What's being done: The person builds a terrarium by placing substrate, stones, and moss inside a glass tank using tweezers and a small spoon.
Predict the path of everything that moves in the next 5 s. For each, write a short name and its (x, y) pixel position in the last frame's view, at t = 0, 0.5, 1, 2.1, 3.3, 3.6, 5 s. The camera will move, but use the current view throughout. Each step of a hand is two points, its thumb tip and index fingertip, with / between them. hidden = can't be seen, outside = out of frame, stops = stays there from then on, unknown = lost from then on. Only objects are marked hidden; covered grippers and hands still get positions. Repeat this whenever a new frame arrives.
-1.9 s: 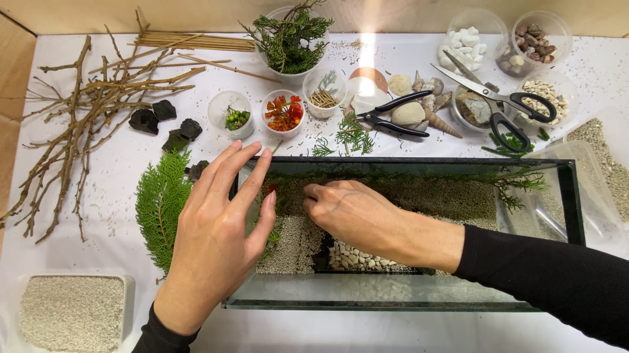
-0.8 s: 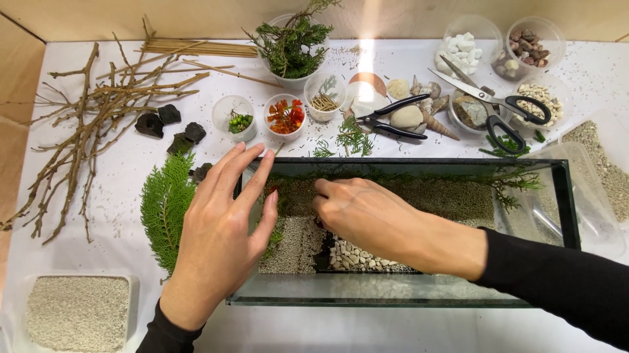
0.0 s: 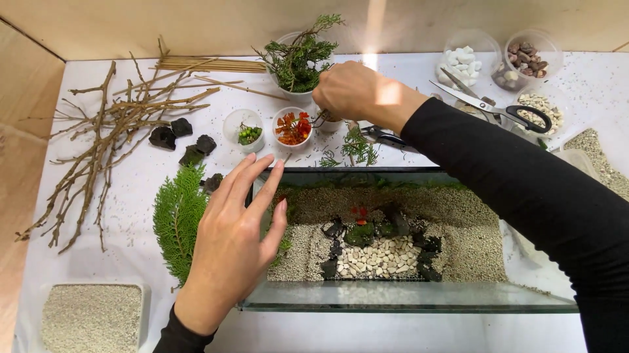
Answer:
metal tweezers: (320, 118) (324, 112) (347, 184) (332, 214) hidden hidden hidden
short wooden stick piece: hidden hidden (309, 188) (310, 215) hidden hidden hidden
left hand: (283, 202)/(284, 165) (281, 201)/(283, 164) (302, 211)/(299, 196) (317, 224)/(306, 221) (294, 207)/(294, 179) stops
right hand: (328, 89)/(344, 102) (334, 105)/(341, 97) (324, 197)/(317, 191) (351, 223)/(328, 198) (342, 208)/(334, 210) (335, 209)/(331, 211) (332, 213)/(332, 216)

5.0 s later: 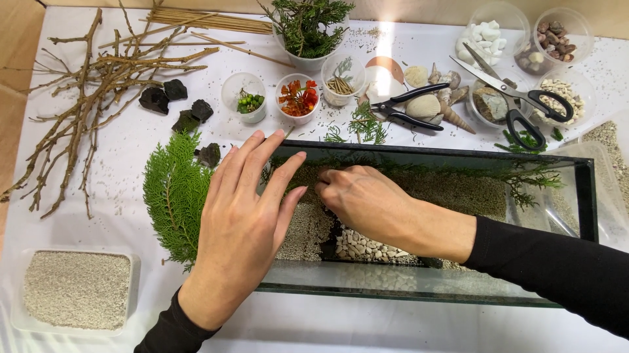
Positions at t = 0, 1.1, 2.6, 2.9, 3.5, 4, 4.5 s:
metal tweezers: hidden hidden (331, 87) (324, 89) (329, 138) (338, 208) (335, 211)
left hand: (300, 186)/(301, 156) (301, 185)/(301, 156) (301, 188)/(301, 158) (301, 188)/(301, 158) (301, 190)/(299, 157) (325, 208)/(324, 194) (325, 212)/(325, 203)
right hand: (334, 194)/(334, 197) (341, 194)/(339, 199) (329, 69)/(355, 80) (325, 61)/(351, 77) (360, 80)/(368, 85) (348, 200)/(352, 201) (345, 195)/(353, 211)

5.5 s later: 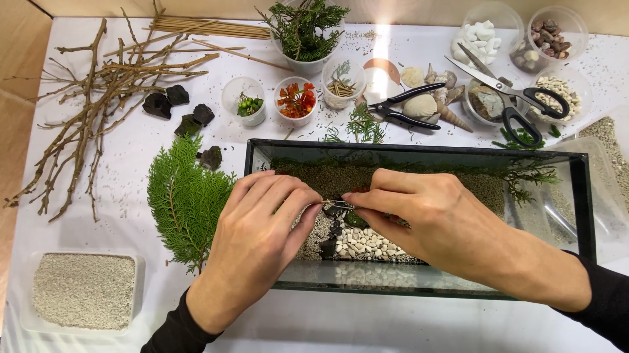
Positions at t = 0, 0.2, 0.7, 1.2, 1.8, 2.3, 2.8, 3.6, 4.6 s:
left hand: (320, 204)/(315, 203) (318, 202)/(313, 204) (279, 203)/(306, 170) (281, 204)/(306, 169) stops
right hand: (360, 210)/(346, 193) (357, 209)/(347, 199) (353, 189)/(341, 190) (338, 189)/(335, 190) (339, 189)/(335, 190) (339, 193)/(333, 191) (331, 200)/(327, 192) (327, 200)/(333, 199) (334, 194)/(335, 198)

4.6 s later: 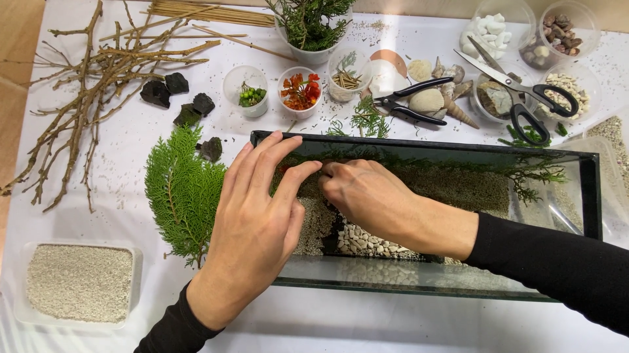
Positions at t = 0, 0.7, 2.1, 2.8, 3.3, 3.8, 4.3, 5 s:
metal tweezers: hidden hidden hidden hidden hidden (405, 48) (337, 80) (337, 80)
left hand: (288, 197)/(313, 164) (287, 199)/(312, 164) (288, 197)/(313, 165) (285, 199)/(312, 164) (286, 194)/(311, 162) (286, 174)/(301, 144) stops
right hand: (336, 188)/(337, 192) (333, 189)/(335, 189) (335, 189)/(339, 191) (325, 199)/(329, 202) (361, 168)/(357, 155) (402, 62)/(393, 42) (355, 56)/(361, 68) (352, 73)/(359, 75)

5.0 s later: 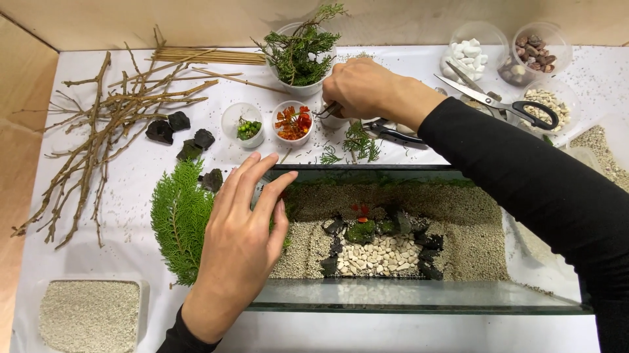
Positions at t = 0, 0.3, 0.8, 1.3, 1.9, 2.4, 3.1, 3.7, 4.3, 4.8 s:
metal tweezers: (328, 109) (333, 100) (340, 91) (350, 193) (345, 223) (351, 217) (343, 195) hidden hidden hidden
short wooden stick piece: hidden hidden (326, 97) (324, 189) (315, 223) (322, 216) hidden hidden hidden hidden
left hand: (279, 202)/(292, 174) (278, 202)/(293, 175) (279, 203)/(293, 175) (304, 212)/(298, 188) (318, 230)/(316, 226) (313, 225)/(317, 214) (295, 214)/(310, 193) (290, 218)/(310, 192) stops
right hand: (341, 102)/(348, 104) (345, 104)/(351, 99) (349, 99)/(341, 95) (347, 204)/(336, 195) (332, 236)/(325, 217) (365, 228)/(350, 209) (368, 203)/(362, 196) (358, 203)/(347, 203) stops

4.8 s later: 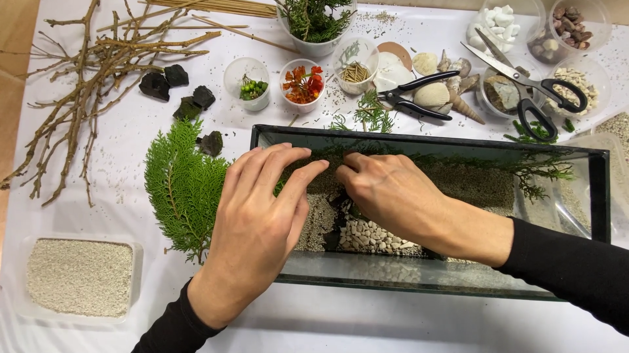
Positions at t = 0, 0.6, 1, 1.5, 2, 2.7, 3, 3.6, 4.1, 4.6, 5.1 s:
right hand: (362, 180)/(356, 182) (358, 182)/(354, 182) (360, 182)/(356, 182) (359, 187)/(354, 185) (360, 183)/(353, 183) (357, 182)/(341, 176) (356, 184)/(342, 177) (353, 184)/(341, 178) (354, 182)/(354, 186) (346, 184)/(333, 178) (344, 185)/(330, 179)

